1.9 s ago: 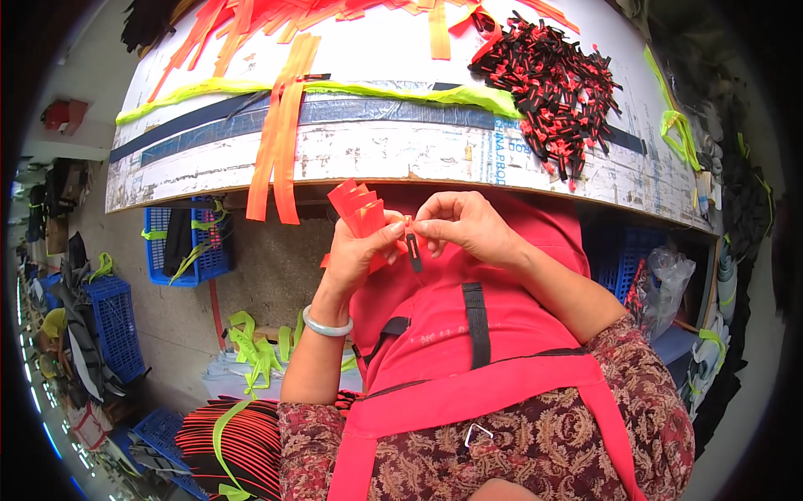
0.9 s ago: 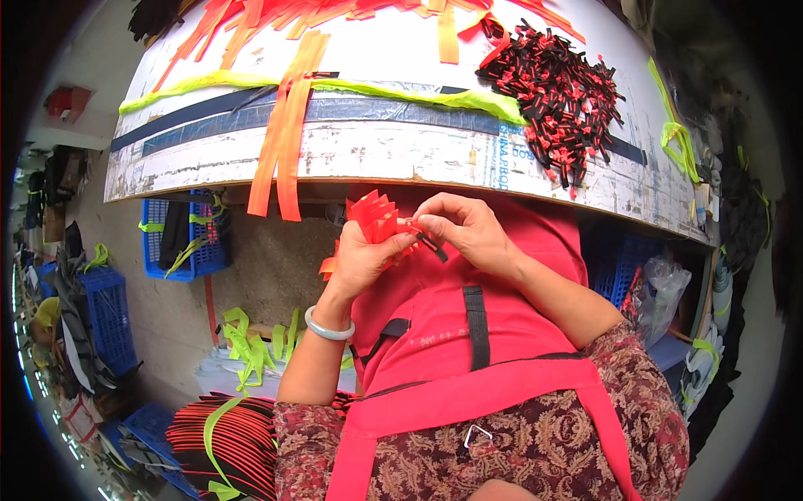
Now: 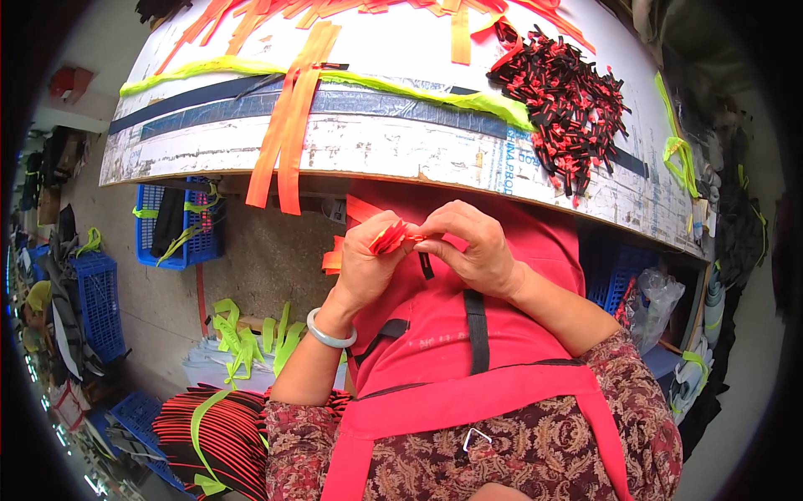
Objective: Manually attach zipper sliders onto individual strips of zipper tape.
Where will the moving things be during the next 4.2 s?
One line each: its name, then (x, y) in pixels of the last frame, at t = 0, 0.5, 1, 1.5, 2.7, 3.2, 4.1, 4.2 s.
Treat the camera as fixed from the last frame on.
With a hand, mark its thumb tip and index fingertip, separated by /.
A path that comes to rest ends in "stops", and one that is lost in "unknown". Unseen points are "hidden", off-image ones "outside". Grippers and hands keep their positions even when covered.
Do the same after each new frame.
bundle of orange zipper tapes: (386, 239) (390, 242) (389, 242) (393, 247) (398, 234) (402, 230) (436, 216) (438, 215)
red zipper slider with black pull: (425, 261) (425, 260) (425, 265) (429, 265) (424, 255) (429, 256) (464, 208) (456, 208)
left hand: (417, 241)/(416, 234) (417, 242)/(422, 231) (417, 244)/(418, 240) (417, 247)/(424, 239) (422, 235)/(427, 232) (419, 236)/(426, 232) (456, 201)/(467, 204) (459, 201)/(467, 203)
right hand: (423, 248)/(423, 230) (422, 248)/(424, 231) (419, 247)/(423, 236) (420, 250)/(422, 236) (426, 240)/(428, 224) (426, 234)/(428, 222) (473, 190)/(473, 198) (472, 189)/(474, 196)

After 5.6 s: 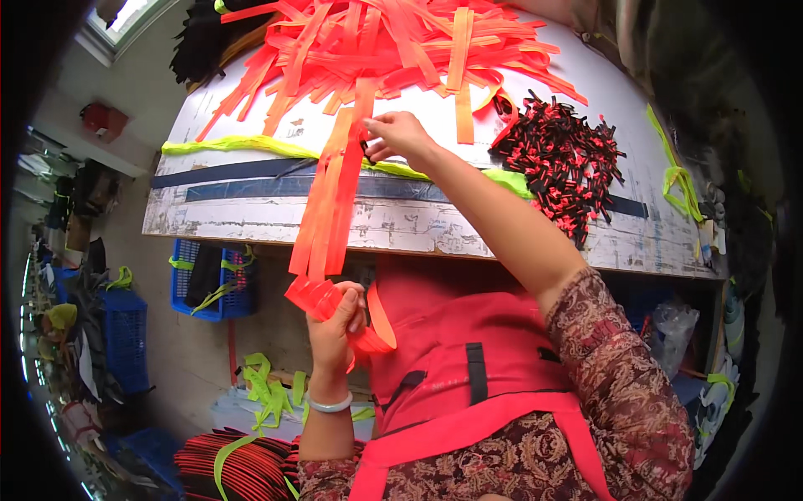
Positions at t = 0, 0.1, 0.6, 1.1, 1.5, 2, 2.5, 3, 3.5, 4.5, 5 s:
bundle of orange zipper tapes: (329, 304) (339, 298) (409, 273) (428, 270) (432, 266) (430, 275) (430, 265) (428, 270) (432, 274) (436, 280) (416, 273)
orange zipper tape strip: (346, 188) (338, 202) (333, 196) stops
red zipper slider with black pull: hidden hidden hidden hidden hidden hidden hidden (532, 211) (491, 258) (479, 267) (451, 294)
left hand: (352, 290)/(358, 287) (366, 286)/(373, 282) (439, 295)/(437, 276) (447, 272)/(447, 266) (451, 273)/(453, 270) (453, 283)/(448, 280) (456, 273)/(456, 275) (456, 277)/(461, 271) (457, 275)/(462, 266) (458, 281)/(462, 282) (444, 275)/(448, 269)
right hand: (364, 127)/(365, 129) (368, 153)/(374, 143) (429, 275)/(425, 266) (460, 261)/(460, 266) (464, 266)/(462, 262) (462, 282)/(460, 281) (505, 243)/(508, 244) (519, 227)/(519, 228) (474, 267)/(471, 264) (471, 282)/(466, 274) (465, 273)/(456, 271)

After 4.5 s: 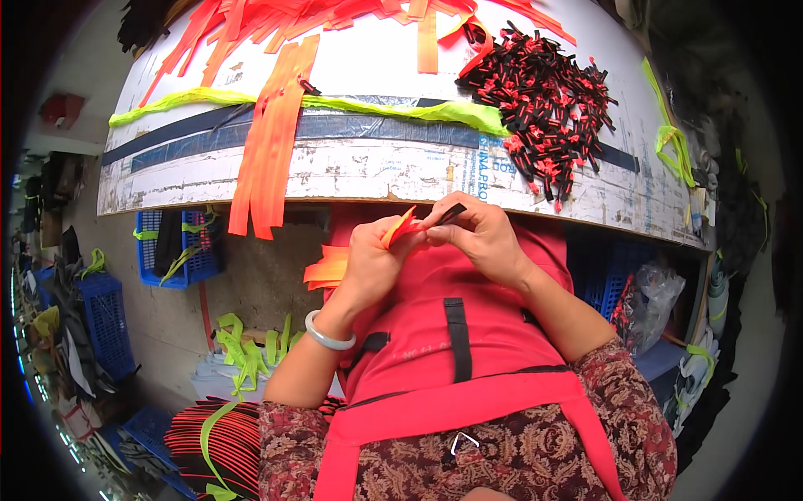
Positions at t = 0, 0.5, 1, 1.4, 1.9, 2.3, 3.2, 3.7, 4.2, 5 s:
bundle of orange zipper tapes: (395, 232) (369, 224) (357, 222) (360, 225) (357, 226) (357, 225) (359, 274) (367, 280) (372, 288) (375, 275)
red zipper slider with black pull: (447, 217) (412, 248) (400, 267) (379, 237) (372, 241) (373, 236) (383, 271) (390, 275) (396, 279) (400, 267)
left hand: (422, 233)/(426, 233) (403, 227)/(408, 219) (393, 236)/(400, 234) (395, 244)/(401, 242) (390, 251)/(396, 245) (397, 244)/(399, 233) (393, 269)/(404, 255) (397, 280)/(408, 264) (397, 281)/(409, 263) (405, 271)/(409, 253)
right hand: (437, 235)/(430, 225) (429, 223)/(419, 221) (420, 242)/(418, 248) (418, 243)/(417, 250) (414, 251)/(414, 256) (412, 239)/(409, 238) (402, 275)/(397, 256) (404, 280)/(405, 268) (403, 278)/(400, 265) (406, 270)/(404, 258)

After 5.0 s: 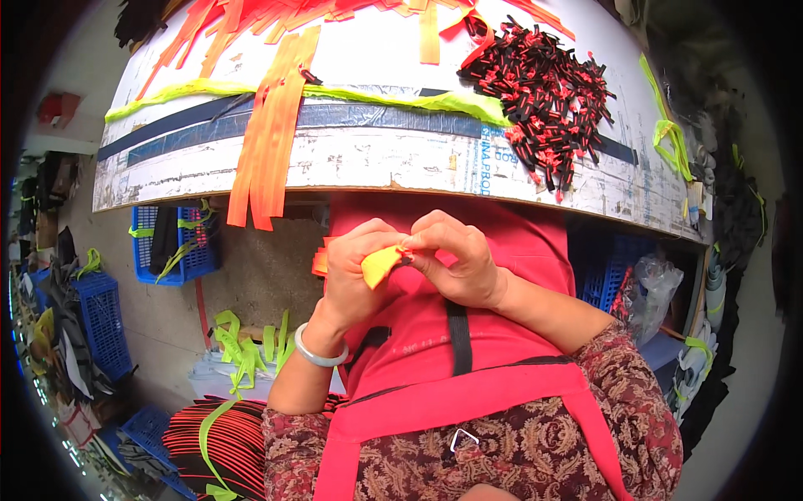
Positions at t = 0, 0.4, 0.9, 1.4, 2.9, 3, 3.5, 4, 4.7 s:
bundle of orange zipper tapes: (380, 264) (360, 226) (371, 225) (382, 242) (369, 267) (356, 259) (372, 219) (417, 223) (387, 215)
red zipper slider with black pull: (405, 256) (388, 231) (389, 228) (398, 236) (394, 251) (384, 250) (404, 221) (425, 200) (438, 218)
left hand: (409, 261)/(414, 242) (400, 241)/(400, 230) (406, 238)/(407, 233) (412, 240)/(412, 239) (385, 258)/(398, 236) (388, 259)/(398, 245) (414, 229)/(415, 228) (437, 202)/(442, 207) (430, 217)/(428, 214)
right hand: (411, 260)/(410, 246) (415, 223)/(408, 226) (412, 225)/(409, 221) (415, 234)/(416, 223) (411, 252)/(406, 243) (410, 250)/(404, 243) (435, 221)/(430, 227) (451, 193)/(455, 195) (426, 243)/(424, 232)

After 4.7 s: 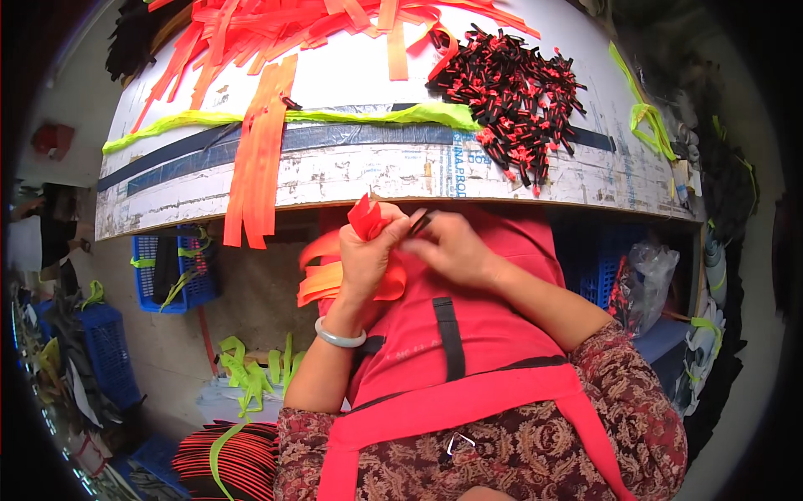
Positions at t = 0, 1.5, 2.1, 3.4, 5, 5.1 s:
bundle of orange zipper tapes: (366, 224) (321, 225) (356, 226) (354, 217) (352, 230) (347, 227)
red zipper slider with black pull: (419, 224) (287, 72) stops
left hand: (408, 222)/(405, 220) (330, 217)/(349, 212) (355, 236)/(376, 238) (383, 229)/(388, 230) (380, 237)/(384, 229) (378, 236)/(382, 229)
right hand: (407, 248)/(405, 238) (348, 280)/(350, 284) (384, 218)/(377, 209) (473, 135)/(480, 134) (409, 223)/(403, 212) (415, 214)/(408, 205)

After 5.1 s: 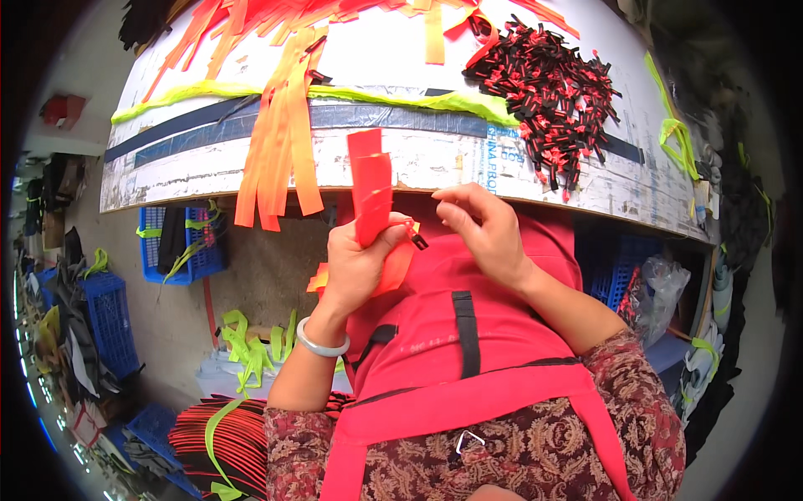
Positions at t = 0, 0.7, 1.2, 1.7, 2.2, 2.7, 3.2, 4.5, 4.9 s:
bundle of orange zipper tapes: (371, 215) (357, 224) (361, 229) (361, 229) (360, 232) (362, 230) (391, 239) (405, 242) (410, 223)
red zipper slider with black pull: (418, 238) (414, 248) (406, 267) (413, 262) (405, 269) (415, 255) (409, 254) (420, 264) (421, 258)
left hand: (404, 229)/(408, 221) (391, 238)/(398, 233) (395, 247)/(399, 246) (394, 245)/(400, 244) (393, 252)/(399, 248) (397, 243)/(403, 236) (409, 254)/(413, 241) (419, 252)/(429, 243) (421, 244)/(431, 231)
right hand: (445, 209)/(438, 198) (420, 240)/(418, 243) (420, 253)/(422, 257) (421, 238)/(422, 244) (415, 257)/(422, 262) (414, 236)/(413, 235) (415, 265)/(411, 245) (425, 257)/(421, 243) (427, 246)/(425, 234)

